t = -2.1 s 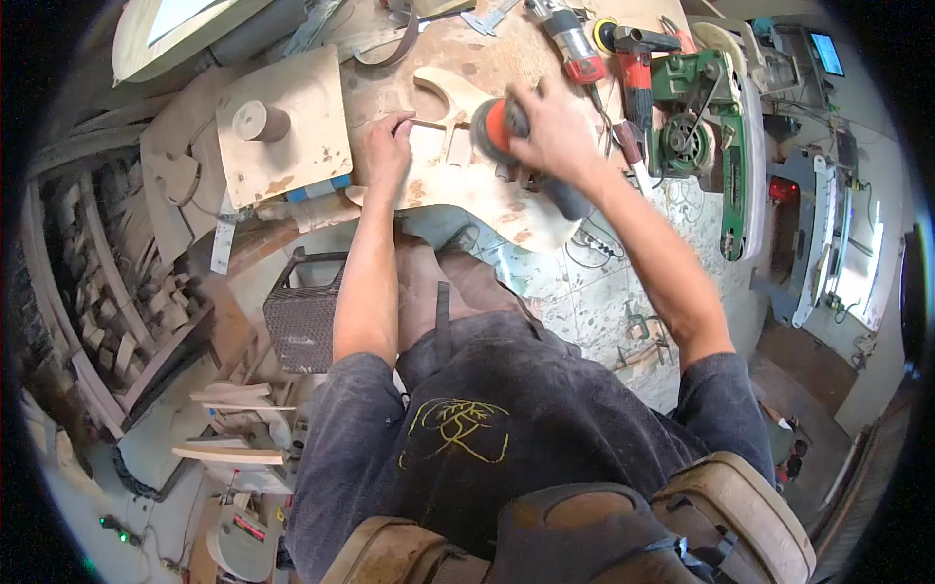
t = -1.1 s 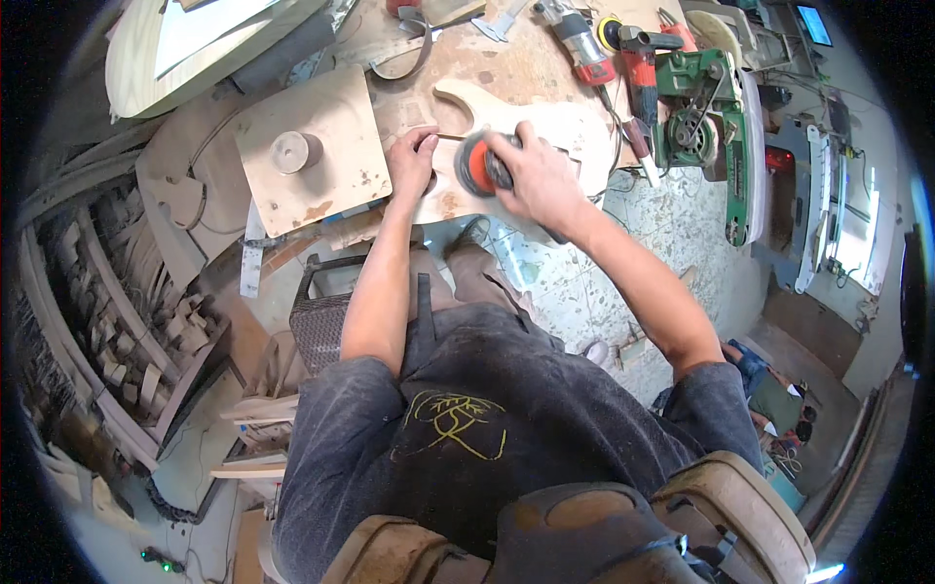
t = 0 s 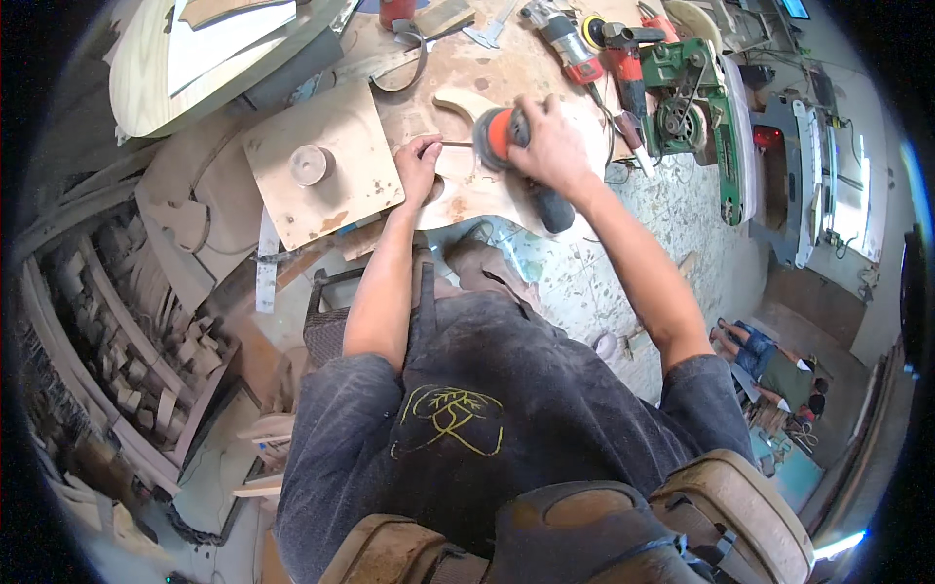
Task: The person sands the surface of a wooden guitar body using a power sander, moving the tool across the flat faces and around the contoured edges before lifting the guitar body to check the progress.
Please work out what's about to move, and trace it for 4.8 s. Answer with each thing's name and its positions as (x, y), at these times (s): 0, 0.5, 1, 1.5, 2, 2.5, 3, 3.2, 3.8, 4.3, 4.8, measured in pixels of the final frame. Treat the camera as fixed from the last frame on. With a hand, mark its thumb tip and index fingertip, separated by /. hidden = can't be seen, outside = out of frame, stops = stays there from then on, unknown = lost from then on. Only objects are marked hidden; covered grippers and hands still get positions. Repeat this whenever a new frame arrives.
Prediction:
orange and black orbital sander: (505, 134) (512, 133) (512, 159) (527, 150) (500, 177) (489, 192) (513, 151) (519, 200) (478, 192) (519, 207) (539, 220)
right hand: (515, 148)/(517, 105) (520, 142)/(525, 98) (524, 177)/(526, 131) (534, 162)/(549, 122) (515, 196)/(506, 155) (503, 217)/(494, 171) (523, 167)/(526, 126) (525, 228)/(529, 185) (480, 223)/(486, 179) (516, 236)/(530, 198) (542, 246)/(555, 213)

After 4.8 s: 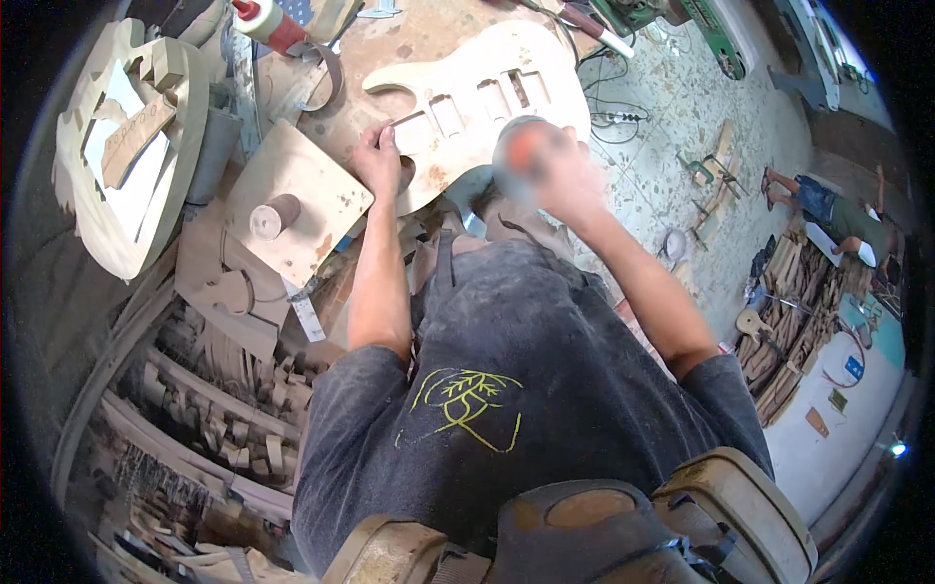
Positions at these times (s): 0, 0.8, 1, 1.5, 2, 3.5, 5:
orange and black orbital sander: (524, 153) (454, 174) (523, 157) (513, 161) (511, 157) (570, 156) (443, 175)
right hand: (540, 178)/(537, 139) (467, 214)/(440, 181) (534, 185)/(522, 149) (527, 197)/(508, 157) (527, 195)/(506, 159) (573, 181)/(573, 142) (467, 210)/(431, 183)

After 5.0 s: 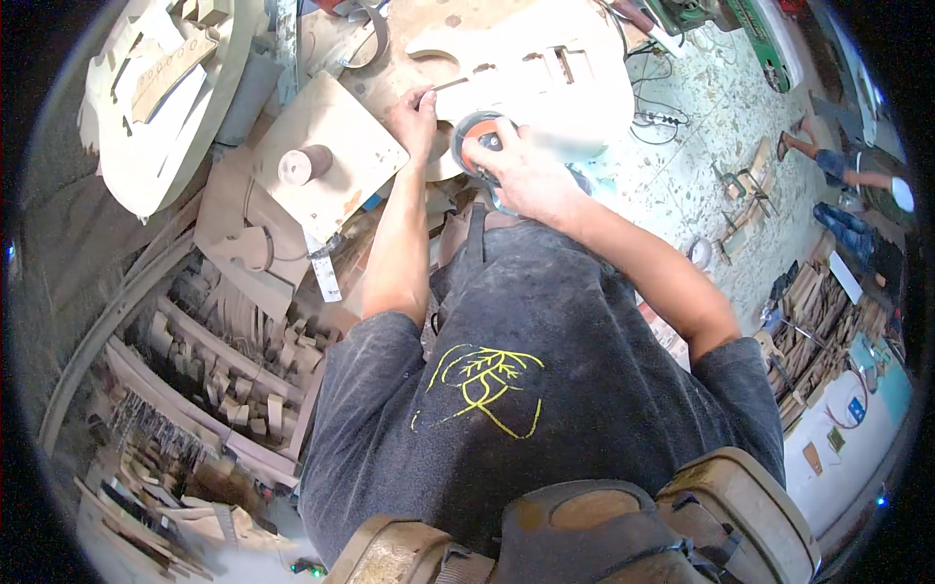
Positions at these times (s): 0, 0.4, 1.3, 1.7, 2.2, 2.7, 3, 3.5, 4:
orange and black orbital sander: (482, 145) (624, 107) (700, 134) (709, 118) (704, 125) (710, 130) (702, 132) (648, 95) (607, 52)
pale wooden guitar body with routed cavities: (514, 88) (515, 79) (504, 89) (501, 84) (478, 86) (506, 82) (481, 81) (505, 89) (513, 87)
left hand: (431, 93)/(430, 89) (431, 90)/(427, 85) (529, 113)/(525, 119) (526, 121)/(519, 123) (494, 92)/(464, 139) (508, 97)/(460, 111) (464, 93)/(434, 101) (489, 95)/(412, 96) (492, 93)/(418, 91)
right hand: (502, 183)/(469, 150) (625, 120)/(646, 78) (703, 141)/(730, 114) (711, 128)/(731, 95) (706, 135)/(726, 103) (713, 142)/(733, 113) (705, 143)/(720, 107) (657, 110)/(651, 68) (622, 61)/(598, 18)

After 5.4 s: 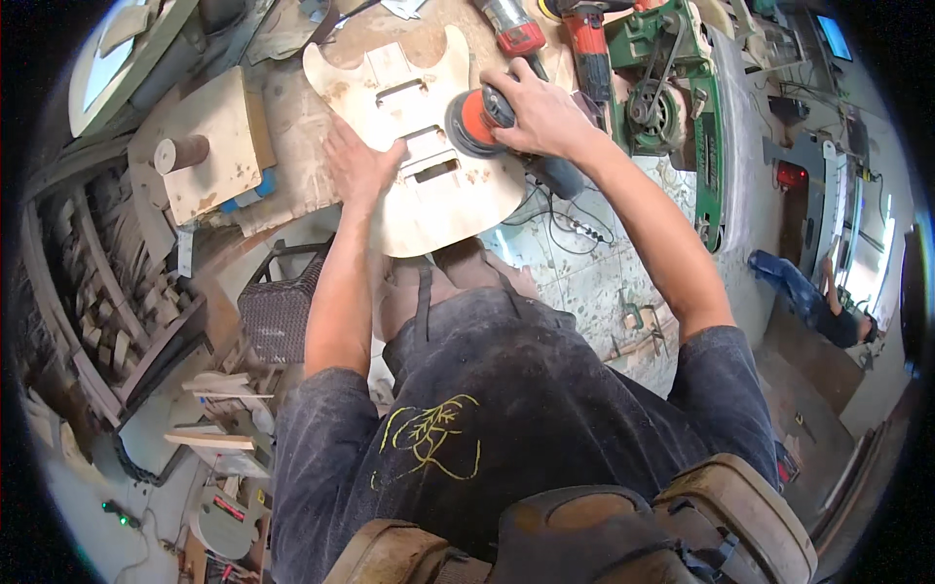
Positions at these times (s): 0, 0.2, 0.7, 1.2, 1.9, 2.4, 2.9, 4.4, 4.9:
orange and black orbital sander: (482, 117) (498, 117) (476, 91) (535, 188) (500, 163) (505, 164) (524, 143) (528, 140) (530, 125)
pale wooden guitar body with routed cavities: (419, 143) (420, 144) (423, 142) (405, 176) (405, 172) stops
left hand: (397, 144)/(330, 117) (398, 142)/(331, 115) (396, 143)/(333, 117) (381, 162)/(353, 107) (383, 157)/(370, 94) stops
right hand: (504, 131)/(493, 83) (510, 125)/(503, 76) (491, 105)/(487, 54) (539, 205)/(556, 157) (507, 183)/(522, 142) (512, 184)/(526, 139) (529, 161)/(541, 116) (531, 158)/(550, 114) (533, 144)/(547, 101)

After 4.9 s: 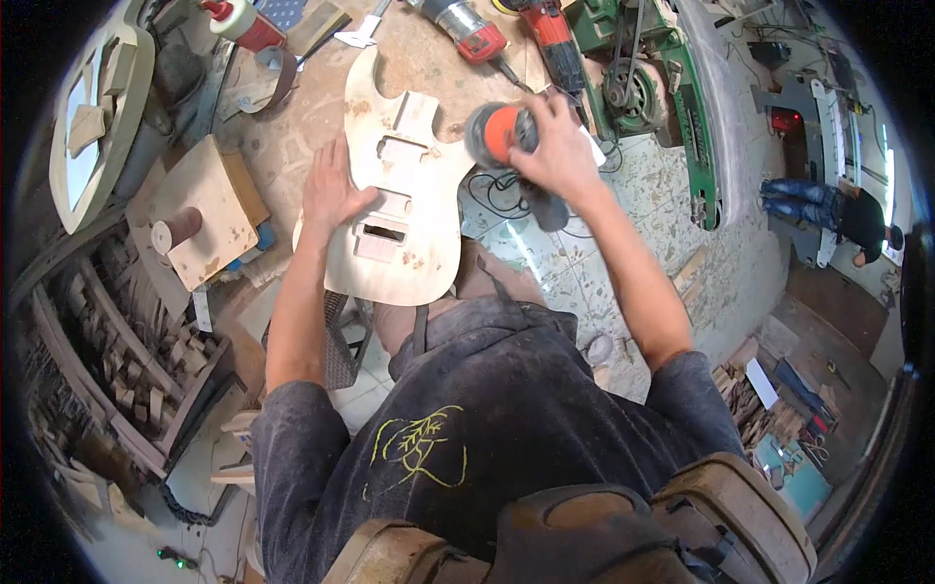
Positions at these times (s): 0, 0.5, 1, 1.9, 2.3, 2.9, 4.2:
orange and black orbital sander: (507, 133) (511, 141) (514, 143) (501, 160) (495, 176) (459, 182) (482, 215)
right hand: (514, 150)/(520, 105) (517, 157)/(526, 115) (518, 164)/(525, 119) (510, 182)/(507, 136) (507, 198)/(495, 160) (486, 203)/(464, 165) (500, 233)/(475, 196)

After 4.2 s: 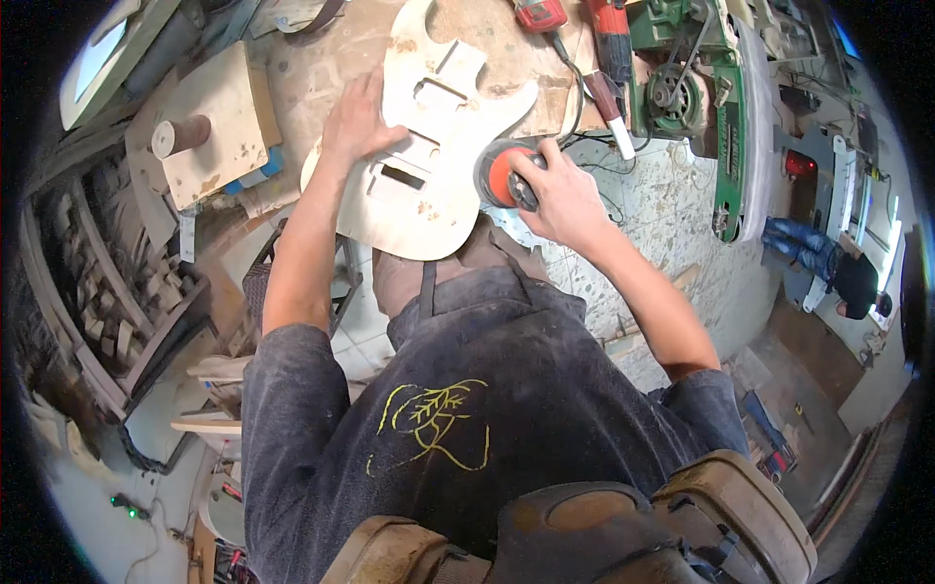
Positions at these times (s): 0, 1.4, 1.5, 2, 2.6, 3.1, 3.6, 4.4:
orange and black orbital sander: (511, 178) (485, 164) (486, 199) (508, 196) (484, 161) (498, 123) (481, 113) (463, 124)
left hand: (399, 126)/(382, 63) (400, 126)/(382, 64) (398, 125)/(382, 61) (398, 127)/(380, 66) (399, 125)/(382, 64) (398, 125)/(381, 64) (388, 95)/(381, 66) (375, 78)/(377, 61)
right hand: (525, 201)/(509, 157) (505, 195)/(498, 149) (503, 231)/(492, 188) (522, 221)/(507, 181) (506, 196)/(486, 149) (514, 146)/(502, 98) (499, 132)/(481, 83) (479, 145)/(470, 93)

